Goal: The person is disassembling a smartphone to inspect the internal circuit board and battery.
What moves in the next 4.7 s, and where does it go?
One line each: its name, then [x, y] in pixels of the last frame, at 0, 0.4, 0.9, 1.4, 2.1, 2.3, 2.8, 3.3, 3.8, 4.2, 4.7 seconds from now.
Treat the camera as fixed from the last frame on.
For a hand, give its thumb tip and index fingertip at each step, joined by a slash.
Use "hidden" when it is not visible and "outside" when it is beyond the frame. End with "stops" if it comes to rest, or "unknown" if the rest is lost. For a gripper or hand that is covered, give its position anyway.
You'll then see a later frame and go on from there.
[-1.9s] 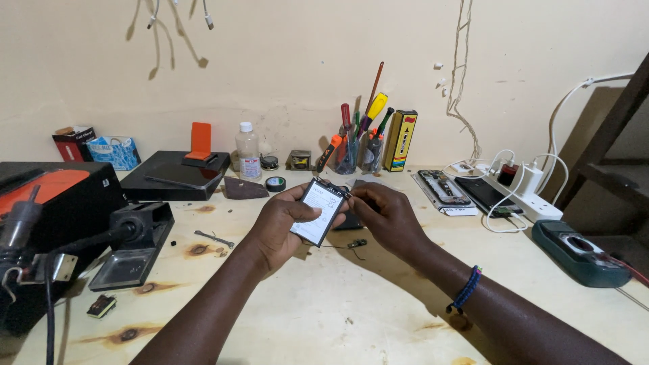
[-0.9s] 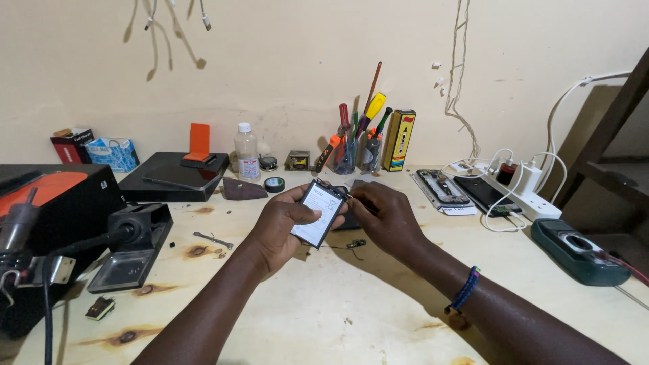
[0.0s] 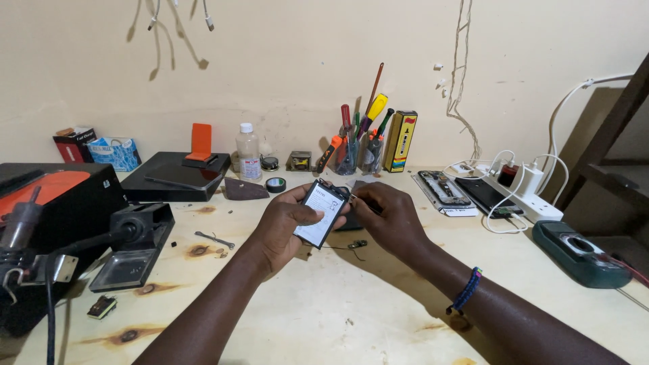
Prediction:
phone battery with white label: [319, 215] [324, 215] [329, 218] [328, 219] [326, 218] [329, 219] [337, 225] [336, 227] [329, 223] stops
thin black metal tweezers: [357, 199] [356, 202] [358, 202] [356, 202] [353, 200] [362, 195] [359, 207] [360, 207] [357, 197] [352, 203] [371, 200]
left hand: [323, 219]/[332, 187] [330, 221]/[337, 188] [332, 226]/[339, 192] [330, 227]/[337, 192] [334, 223]/[335, 191] [334, 224]/[338, 193] [341, 237]/[352, 202] [337, 239]/[352, 202] [334, 223]/[341, 197] [335, 221]/[339, 199] [338, 226]/[343, 201]
right hand: [354, 196]/[350, 194] [352, 200]/[348, 198] [354, 204]/[352, 209] [355, 204]/[350, 208] [353, 203]/[347, 204] [360, 197]/[356, 192] [357, 208]/[357, 203] [358, 210]/[359, 207] [360, 201]/[356, 197] [352, 211]/[349, 199] [346, 212]/[345, 214]

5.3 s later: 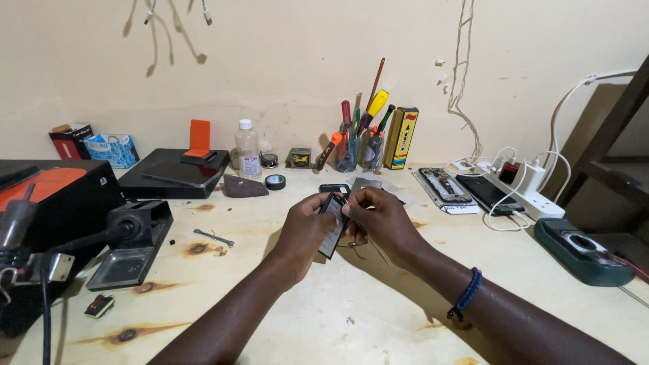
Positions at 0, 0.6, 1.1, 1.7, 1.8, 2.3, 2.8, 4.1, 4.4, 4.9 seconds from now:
left hand: [337, 223]/[343, 198] [336, 225]/[342, 200] [336, 224]/[340, 198] [337, 237]/[350, 199] [340, 241]/[353, 201] [346, 246]/[359, 202] [344, 240]/[358, 200] [343, 238]/[352, 193] [344, 239]/[355, 194] [347, 243]/[358, 194]
right hand: [345, 209]/[345, 212] [346, 209]/[345, 211] [353, 200]/[349, 205] [354, 202]/[353, 200] stops

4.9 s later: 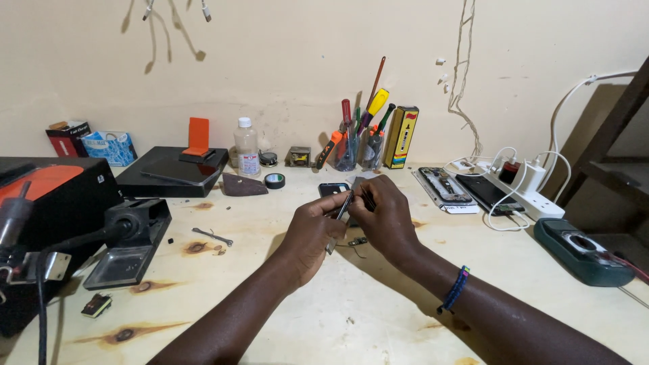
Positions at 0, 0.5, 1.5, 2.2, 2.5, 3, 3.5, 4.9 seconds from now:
thin black metal tweezers: [364, 199] [365, 199] [365, 199] [367, 200] [366, 199] [367, 200] [377, 188] [368, 202]
left hand: [347, 242]/[359, 193] [341, 239]/[350, 194] [349, 240]/[356, 191] [344, 240]/[351, 193] [350, 242]/[359, 190] [347, 243]/[362, 192] [340, 227]/[352, 192] [340, 213]/[345, 194]

